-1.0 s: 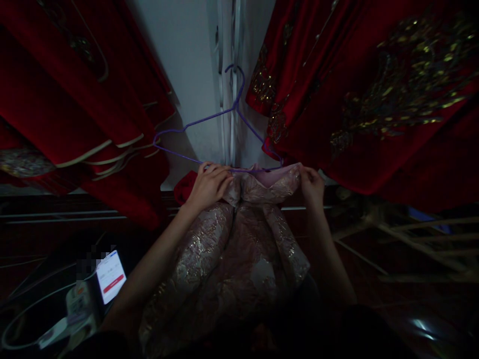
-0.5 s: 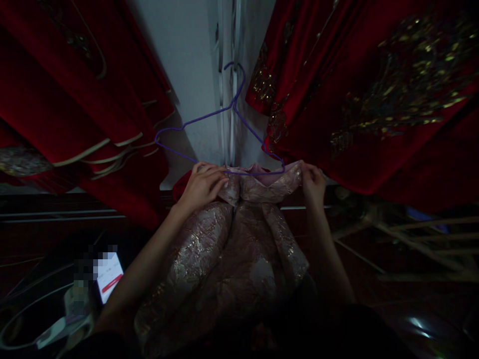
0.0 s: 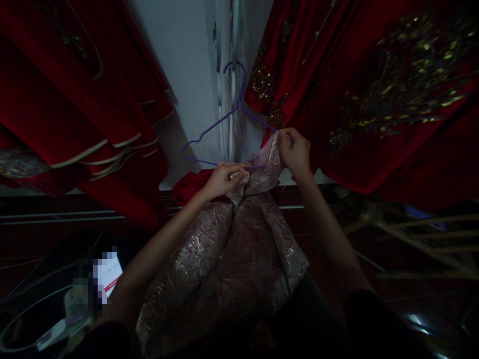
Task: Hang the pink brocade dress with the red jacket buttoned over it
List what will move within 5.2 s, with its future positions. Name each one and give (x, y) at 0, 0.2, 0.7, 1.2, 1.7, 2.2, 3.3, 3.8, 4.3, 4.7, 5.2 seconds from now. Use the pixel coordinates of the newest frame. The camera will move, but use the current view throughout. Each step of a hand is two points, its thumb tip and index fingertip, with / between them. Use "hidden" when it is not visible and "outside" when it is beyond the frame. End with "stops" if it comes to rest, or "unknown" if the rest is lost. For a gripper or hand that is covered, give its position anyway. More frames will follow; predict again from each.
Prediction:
red jacket with flower buttons: (190, 184) (190, 184) (190, 184) (190, 184) (190, 184) (195, 187) (205, 166) (198, 150) (218, 138) (224, 139) (229, 141)
purple clothes hanger: (238, 122) (240, 121) (236, 121) (236, 121) (236, 122) (237, 120) (235, 116) (232, 109) stops
left hand: (247, 173)/(247, 177) (223, 152)/(227, 157) (170, 155)/(174, 157) (179, 142)/(181, 147) (194, 130)/(196, 138) (198, 176)/(192, 178) (230, 121)/(223, 127) (226, 168)/(218, 172) (222, 149)/(216, 149) (218, 147)/(214, 143) (221, 150)/(217, 146)
right hand: (282, 132)/(278, 135) (284, 130)/(280, 134) (283, 130)/(279, 134) (284, 130)/(280, 134) (282, 132)/(278, 135) (280, 132)/(276, 136) (280, 135)/(277, 140) (259, 137)/(260, 141) (250, 127)/(260, 129) (269, 118)/(272, 115) (300, 142)/(306, 137)

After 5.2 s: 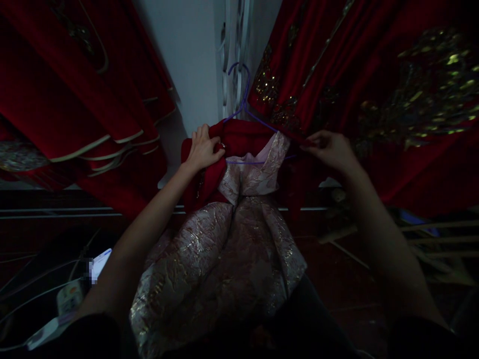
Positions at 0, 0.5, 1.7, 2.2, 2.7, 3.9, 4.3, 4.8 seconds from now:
red jacket with flower buttons: (236, 142) (238, 147) (236, 160) (237, 160) (237, 160) (238, 165) stops
left hand: (224, 150)/(220, 146) (221, 151)/(219, 147) (231, 171)/(231, 168) (235, 173)/(234, 170) (236, 173)/(237, 171) (232, 179)/(231, 184) (235, 185)/(233, 184) (216, 182)/(207, 175)
right hand: (303, 145)/(309, 141) (235, 164)/(241, 163) (236, 168)/(238, 164) (238, 170)/(238, 166) (238, 170)/(239, 163) (256, 182)/(254, 176) (232, 197)/(239, 189) (235, 195)/(240, 189)

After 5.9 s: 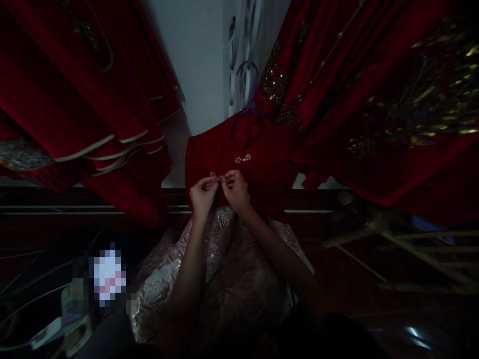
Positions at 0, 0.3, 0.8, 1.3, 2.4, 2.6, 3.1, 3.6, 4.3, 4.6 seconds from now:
left hand: (218, 181)/(216, 178) (216, 182)/(214, 177) (220, 206)/(219, 199) (229, 203)/(233, 196) (228, 209)/(230, 208) (228, 208)/(229, 207) (222, 204)/(226, 200) (232, 209)/(228, 204) (235, 206)/(229, 204) (223, 183)/(224, 182)
right hand: (224, 178)/(227, 178) (228, 183)/(227, 181) (255, 198)/(252, 193) (247, 205)/(248, 200) (238, 204)/(237, 201) (238, 204)/(236, 202) (242, 204)/(241, 201) (241, 203)/(242, 199) (238, 204)/(237, 200) (243, 209)/(242, 202)

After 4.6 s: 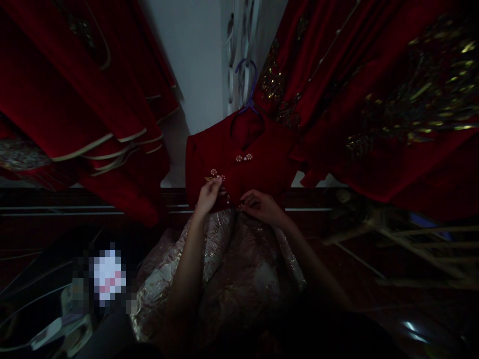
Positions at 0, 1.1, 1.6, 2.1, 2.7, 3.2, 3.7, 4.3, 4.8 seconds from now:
pink brocade dress: (227, 262) (227, 262) (227, 262) (227, 262) (227, 262) (227, 262) (231, 254) (229, 251) (229, 249)
red jacket with flower buttons: (241, 167) (251, 169) (257, 172) (258, 171) (267, 170) (254, 142) (254, 133) (252, 134) (250, 133)
left hand: (222, 181)/(223, 181) (248, 163)/(248, 154) (247, 166)/(246, 163) (247, 165)/(247, 163) (247, 160)/(247, 159) (224, 161)/(219, 163) (210, 155)/(205, 151) (219, 159)/(212, 156) (225, 152)/(218, 149)
right hand: (243, 207)/(242, 200) (261, 222)/(257, 217) (265, 223)/(260, 217) (266, 219)/(263, 210) (262, 159)/(263, 147) (247, 136)/(262, 133) (272, 136)/(280, 136) (276, 151)/(284, 136) (277, 141)/(280, 140)

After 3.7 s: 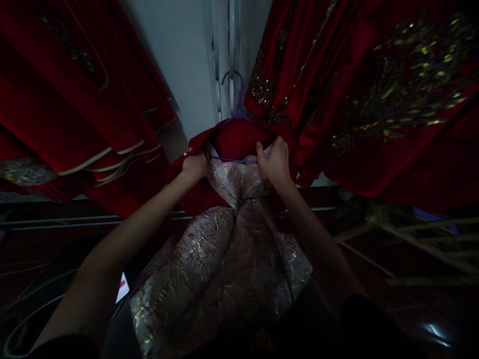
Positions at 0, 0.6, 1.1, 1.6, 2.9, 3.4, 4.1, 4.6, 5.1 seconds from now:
red jacket with flower buttons: (236, 140) (234, 141) (235, 140) (233, 143) (194, 190) stops
purple clothes hanger: (239, 114) (239, 114) (239, 114) (239, 114) (239, 114) (235, 127) (228, 129) (235, 126) (236, 126)
left hand: (205, 161)/(200, 157) (213, 164)/(207, 161) (219, 157)/(213, 154) (208, 160)/(205, 155) (224, 162)/(222, 162) (245, 181)/(244, 178) (234, 190)/(234, 187) (254, 191)/(251, 191) (183, 150)/(187, 157)
right hand: (260, 140)/(269, 139) (265, 153)/(273, 138) (267, 144)/(271, 143) (275, 130)/(279, 140) (286, 170)/(285, 172) (302, 168)/(300, 170) (307, 167)/(305, 168) (278, 139)/(277, 141) (283, 132)/(284, 134)

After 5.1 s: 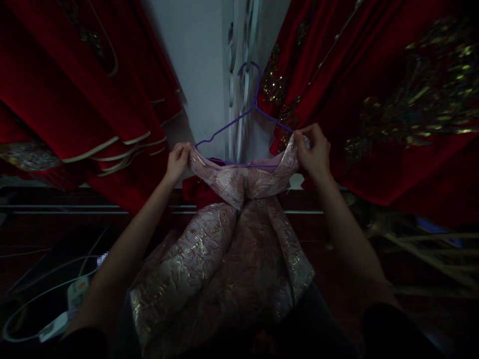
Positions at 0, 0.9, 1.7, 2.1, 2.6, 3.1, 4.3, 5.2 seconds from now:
red jacket with flower buttons: (199, 191) (199, 191) (208, 192) (196, 177) (221, 174) (208, 162) (237, 143) (248, 148)
left hand: (191, 145)/(193, 152) (185, 146)/(188, 154) (210, 180)/(205, 180) (195, 140)/(193, 148) (234, 121)/(229, 130) (215, 130)/(216, 137) (217, 137)/(213, 143) (223, 146)/(219, 151)
right hand: (297, 132)/(297, 134) (297, 132)/(295, 135) (293, 134)/(291, 136) (293, 136)/(289, 137) (291, 133)/(289, 139) (240, 148)/(241, 149) (277, 126)/(276, 122) (340, 152)/(330, 141)

